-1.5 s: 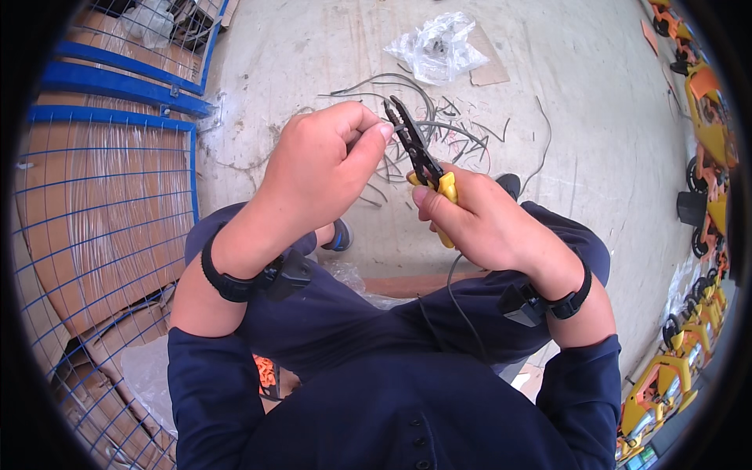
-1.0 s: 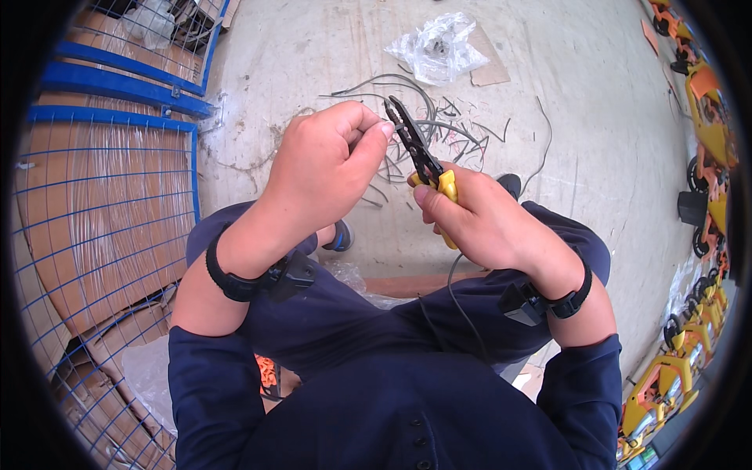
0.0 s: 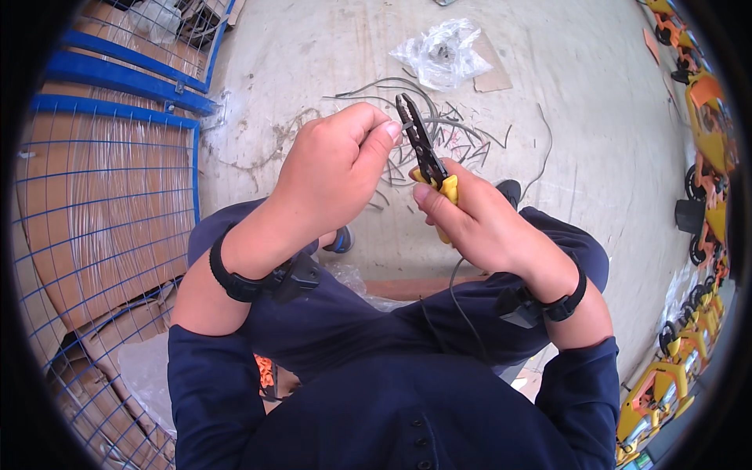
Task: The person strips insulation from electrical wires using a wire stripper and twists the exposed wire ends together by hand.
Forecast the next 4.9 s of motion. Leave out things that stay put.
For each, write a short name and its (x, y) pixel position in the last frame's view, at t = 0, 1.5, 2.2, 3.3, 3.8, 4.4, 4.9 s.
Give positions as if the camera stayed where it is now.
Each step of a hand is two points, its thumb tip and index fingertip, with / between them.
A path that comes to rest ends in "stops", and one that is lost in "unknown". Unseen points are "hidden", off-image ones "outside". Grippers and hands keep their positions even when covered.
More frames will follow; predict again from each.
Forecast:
yellow-handled wire stripper: (434, 172) (435, 173) (434, 172) (435, 173) (433, 174) (397, 167) (367, 181)
grey cable piece with red inner wires: (407, 126) hidden hidden (407, 130) (404, 135) (366, 129) (332, 121)
right hand: (418, 190)/(428, 190) (423, 194)/(432, 196) (423, 194)/(432, 195) (424, 187)/(445, 192) (420, 189)/(436, 181) (394, 187)/(405, 197) (365, 194)/(363, 203)

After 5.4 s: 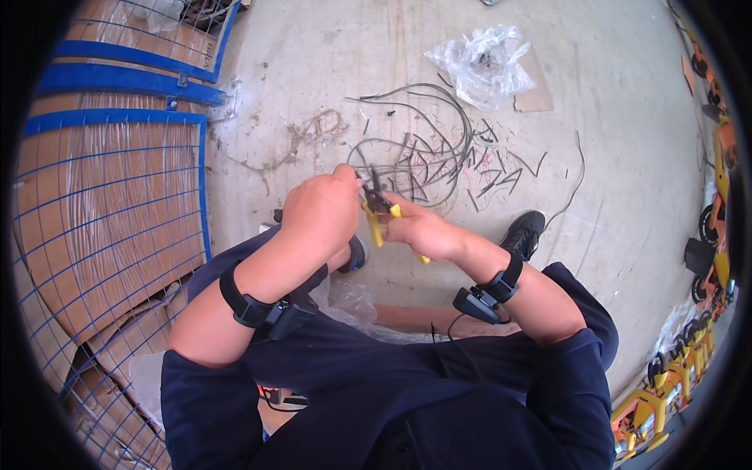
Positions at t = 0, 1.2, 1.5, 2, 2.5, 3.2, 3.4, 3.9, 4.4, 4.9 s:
yellow-handled wire stripper: (382, 209) (448, 205) stops
grey cable piece with red inner wires: (362, 179) (464, 232) (483, 314) (490, 304) (485, 295) (440, 344) (439, 336) (428, 255) (419, 263) (416, 336)
left hand: (356, 183)/(341, 189) (416, 221)/(420, 217) (450, 291)/(466, 298) (481, 302)/(455, 302) (468, 301)/(467, 288) (394, 337)/(413, 341) (362, 322)/(375, 326) (341, 245)/(332, 257) (386, 259)/(440, 218) (387, 341)/(371, 331)
right hand: (386, 228)/(370, 206) (515, 220)/(503, 203) (500, 329)/(473, 337) (512, 303)/(514, 306) (502, 306)/(505, 302) (463, 354)/(468, 352) (489, 346)/(498, 342) (528, 293)/(531, 287) (426, 289)/(438, 284) (442, 355)/(471, 343)

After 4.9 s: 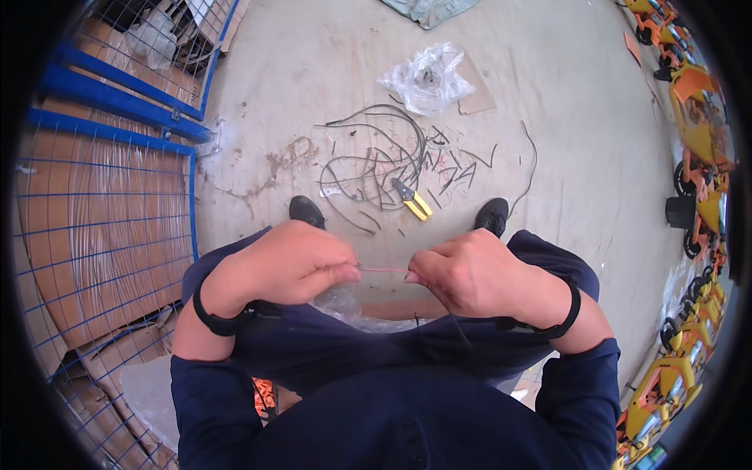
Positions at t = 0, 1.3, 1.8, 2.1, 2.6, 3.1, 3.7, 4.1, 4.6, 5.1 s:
grey cable piece with red inner wires: (382, 269) (400, 158) (421, 147) (525, 154) (448, 166) (419, 207) (417, 270) (425, 232) (408, 285) (422, 261)
left hand: (356, 274)/(342, 272) (202, 142)/(200, 164) (184, 135)/(185, 155) (206, 113)/(217, 120) (391, 151)/(404, 155) (409, 208)/(409, 226) (368, 288)/(365, 297) (379, 269)/(398, 285) (393, 298)/(373, 284) (363, 269)/(333, 273)
right hand: (411, 285)/(437, 273) (551, 188)/(551, 198) (574, 179)/(574, 196) (553, 179)/(537, 175) (480, 189)/(464, 178) (430, 225)/(430, 228) (461, 268)/(469, 266) (444, 248)/(451, 246) (432, 285)/(435, 278) (495, 262)/(485, 257)

